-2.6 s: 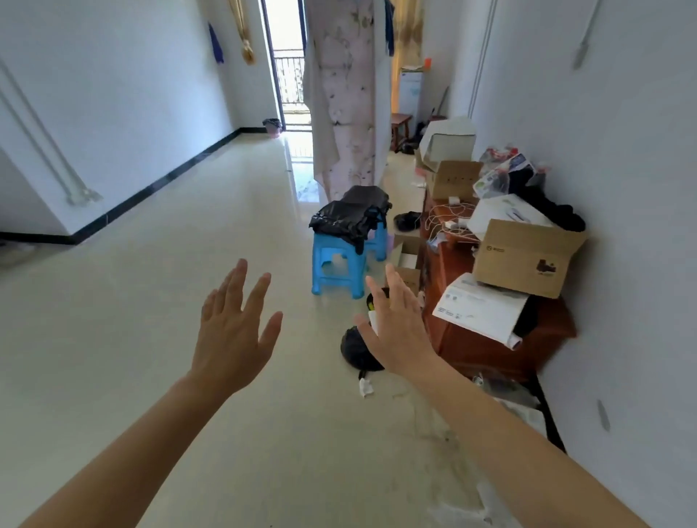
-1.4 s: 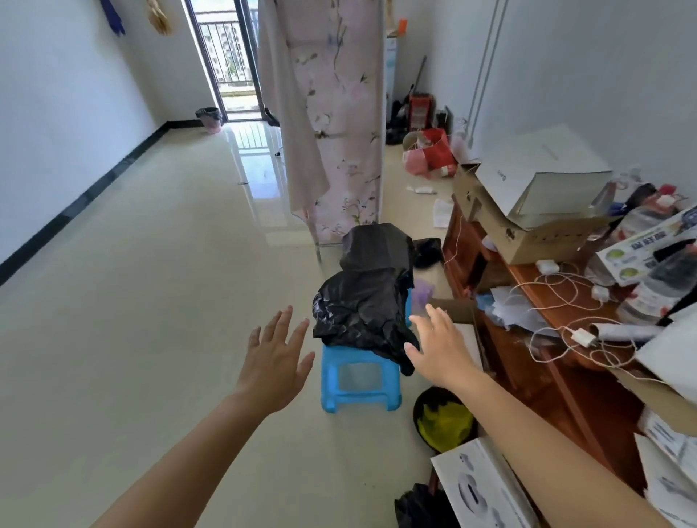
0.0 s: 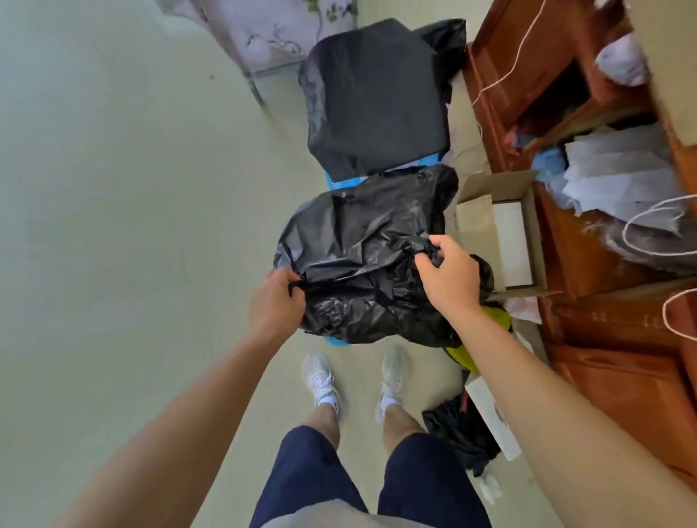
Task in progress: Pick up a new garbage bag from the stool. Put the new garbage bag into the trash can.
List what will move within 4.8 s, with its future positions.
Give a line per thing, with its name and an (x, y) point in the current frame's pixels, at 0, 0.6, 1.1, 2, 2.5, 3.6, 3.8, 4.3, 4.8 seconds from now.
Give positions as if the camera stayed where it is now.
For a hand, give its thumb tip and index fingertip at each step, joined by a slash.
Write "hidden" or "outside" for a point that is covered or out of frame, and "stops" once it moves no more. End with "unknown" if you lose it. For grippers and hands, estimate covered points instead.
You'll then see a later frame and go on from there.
black plastic garbage bag: (368, 261) outside hidden hidden outside outside outside outside outside
left hand: (292, 287)/(295, 279) outside unknown
right hand: (419, 251)/(426, 238) outside unknown

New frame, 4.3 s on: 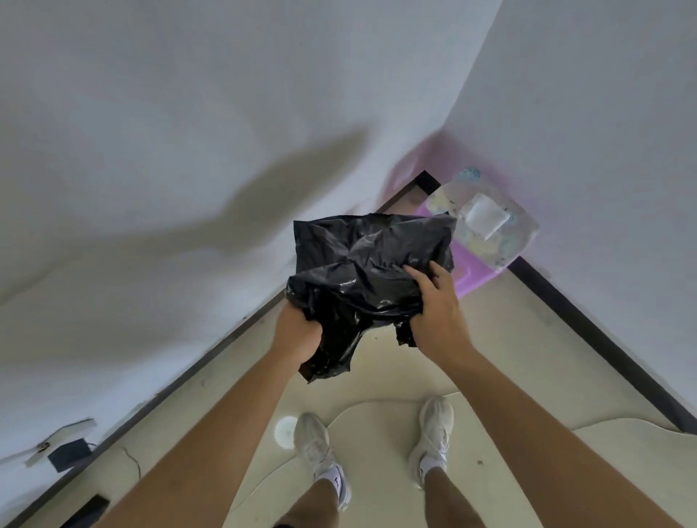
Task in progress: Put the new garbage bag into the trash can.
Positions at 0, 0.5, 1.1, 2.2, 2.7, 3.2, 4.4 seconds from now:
black plastic garbage bag: (365, 278) (356, 300) (360, 296) (375, 289) (374, 282) (374, 275) (374, 302)
teal perforated trash basket: (355, 247) (355, 247) (355, 247) (379, 292) (376, 279) (374, 266) (361, 268)
left hand: (304, 326)/(316, 320) (340, 294)/(339, 295) (345, 272)/(326, 258) unknown
right hand: (422, 314)/(408, 266) (378, 303)/(374, 291) (397, 275)/(388, 244) (400, 248)/(409, 250) unknown

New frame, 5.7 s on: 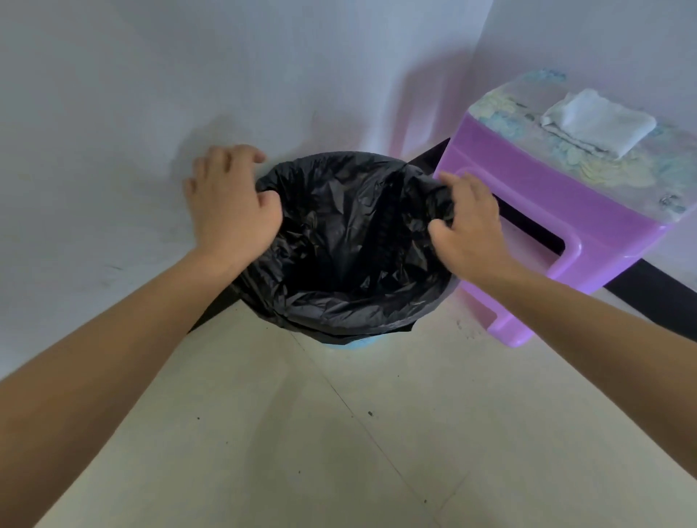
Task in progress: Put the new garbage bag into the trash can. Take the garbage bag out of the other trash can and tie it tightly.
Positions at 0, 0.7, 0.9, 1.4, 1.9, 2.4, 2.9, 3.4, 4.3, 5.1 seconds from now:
black plastic garbage bag: (348, 248) (351, 177) (351, 177) (351, 177) (351, 177) hidden hidden hidden hidden hidden
left hand: (261, 195)/(260, 161) (278, 183)/(252, 161) (274, 72)/(243, 43) unknown
right hand: (436, 225)/(438, 179) (424, 190)/(450, 155) (446, 75)/(480, 20) unknown

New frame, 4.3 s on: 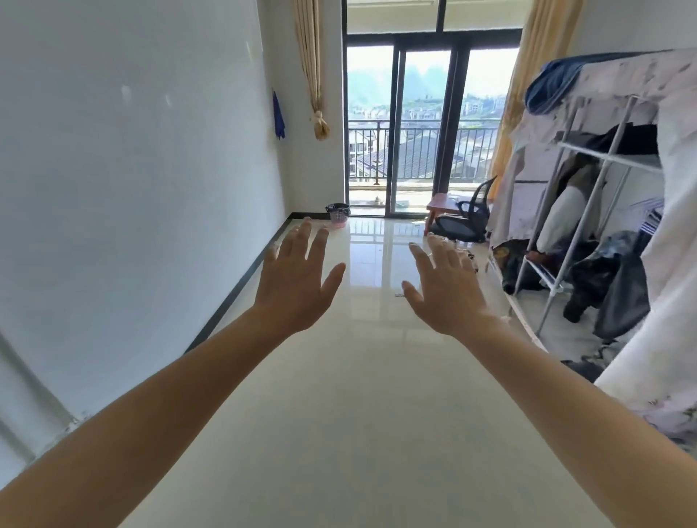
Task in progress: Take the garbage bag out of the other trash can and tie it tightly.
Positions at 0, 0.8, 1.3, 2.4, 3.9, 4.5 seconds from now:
left hand: (338, 264)/(319, 230) (380, 170)/(372, 160) (360, 154)/(353, 146) (344, 137)/(339, 135) (331, 171)/(329, 172) (325, 210)/(326, 212)
right hand: (407, 281)/(417, 243) (403, 185)/(407, 170) (377, 158)/(380, 148) (356, 141)/(358, 138) (346, 175)/(350, 178) (349, 214)/(348, 217)

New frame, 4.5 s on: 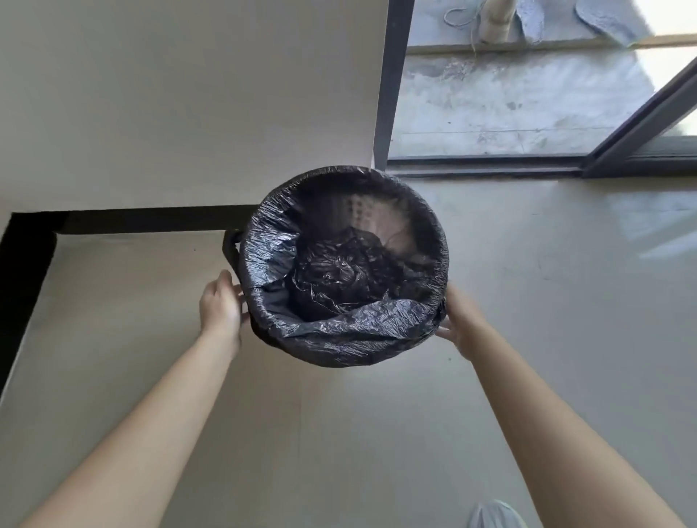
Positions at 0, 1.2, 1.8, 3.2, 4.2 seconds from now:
thin black garbage bag with trash: (343, 267) (349, 263) (340, 274) (333, 284) (332, 301)
left hand: (228, 271)/(242, 277) (313, 126)/(323, 60) (289, 197)/(236, 154) (281, 151)/(259, 199) (338, 291)/(336, 275)
right hand: (430, 279)/(418, 290) (439, 141)/(460, 125) (480, 203)/(530, 188) (359, 229)/(360, 235) (353, 247)/(369, 260)

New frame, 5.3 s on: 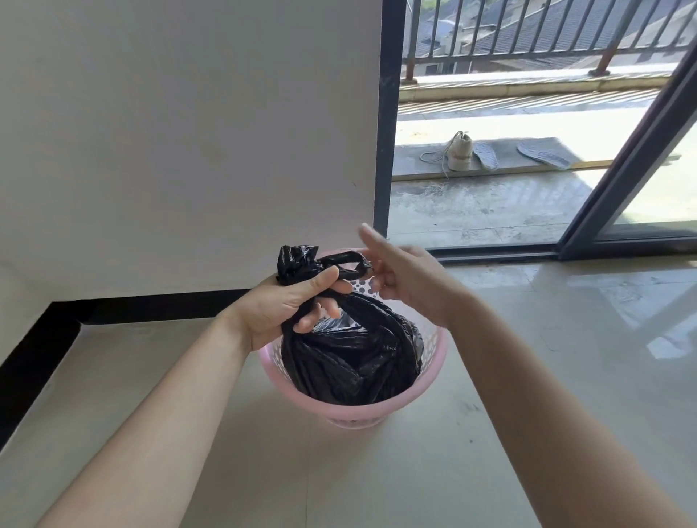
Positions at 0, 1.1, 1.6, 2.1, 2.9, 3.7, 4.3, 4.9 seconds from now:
thin black garbage bag with trash: (351, 351) (340, 342) (336, 334) (341, 335) (359, 338) (354, 354) (361, 331) (347, 341)
left hand: (333, 268)/(347, 292) (296, 254)/(304, 252) (302, 243)/(318, 241) (267, 250)/(279, 268) (287, 232)/(319, 248) (301, 333)/(298, 315) (331, 275)/(313, 311) (300, 265)/(313, 268)
right hand: (359, 234)/(352, 267) (341, 289)/(348, 302) (345, 272)/(316, 275) (407, 250)/(391, 250) (411, 206)/(379, 255) (373, 319)/(387, 333) (378, 249)/(376, 260) (365, 269)/(366, 276)

